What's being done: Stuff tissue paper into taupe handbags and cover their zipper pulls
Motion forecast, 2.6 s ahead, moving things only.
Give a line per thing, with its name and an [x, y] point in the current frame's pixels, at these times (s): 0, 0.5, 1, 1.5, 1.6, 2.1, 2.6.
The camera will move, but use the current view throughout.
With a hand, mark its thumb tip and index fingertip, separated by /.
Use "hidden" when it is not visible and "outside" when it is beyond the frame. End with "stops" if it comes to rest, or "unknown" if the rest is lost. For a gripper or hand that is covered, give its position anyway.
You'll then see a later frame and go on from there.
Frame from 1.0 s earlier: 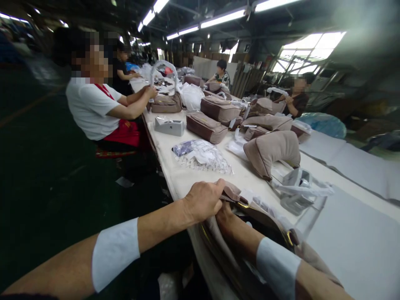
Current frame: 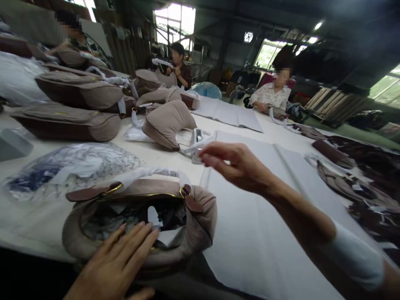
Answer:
taupe handbag with gold zipper: [152, 190] [152, 176] [190, 176] stops
white tissue paper sheet: [275, 217] [276, 211] [296, 220] [263, 211] [263, 206] [295, 196] [209, 194]
right hand: [198, 169]/[192, 170] [214, 268]/[213, 264] [229, 293]/[221, 292] [346, 220]/[348, 226] [337, 219]/[338, 230] [272, 229]/[259, 225] [229, 204]/[223, 195]

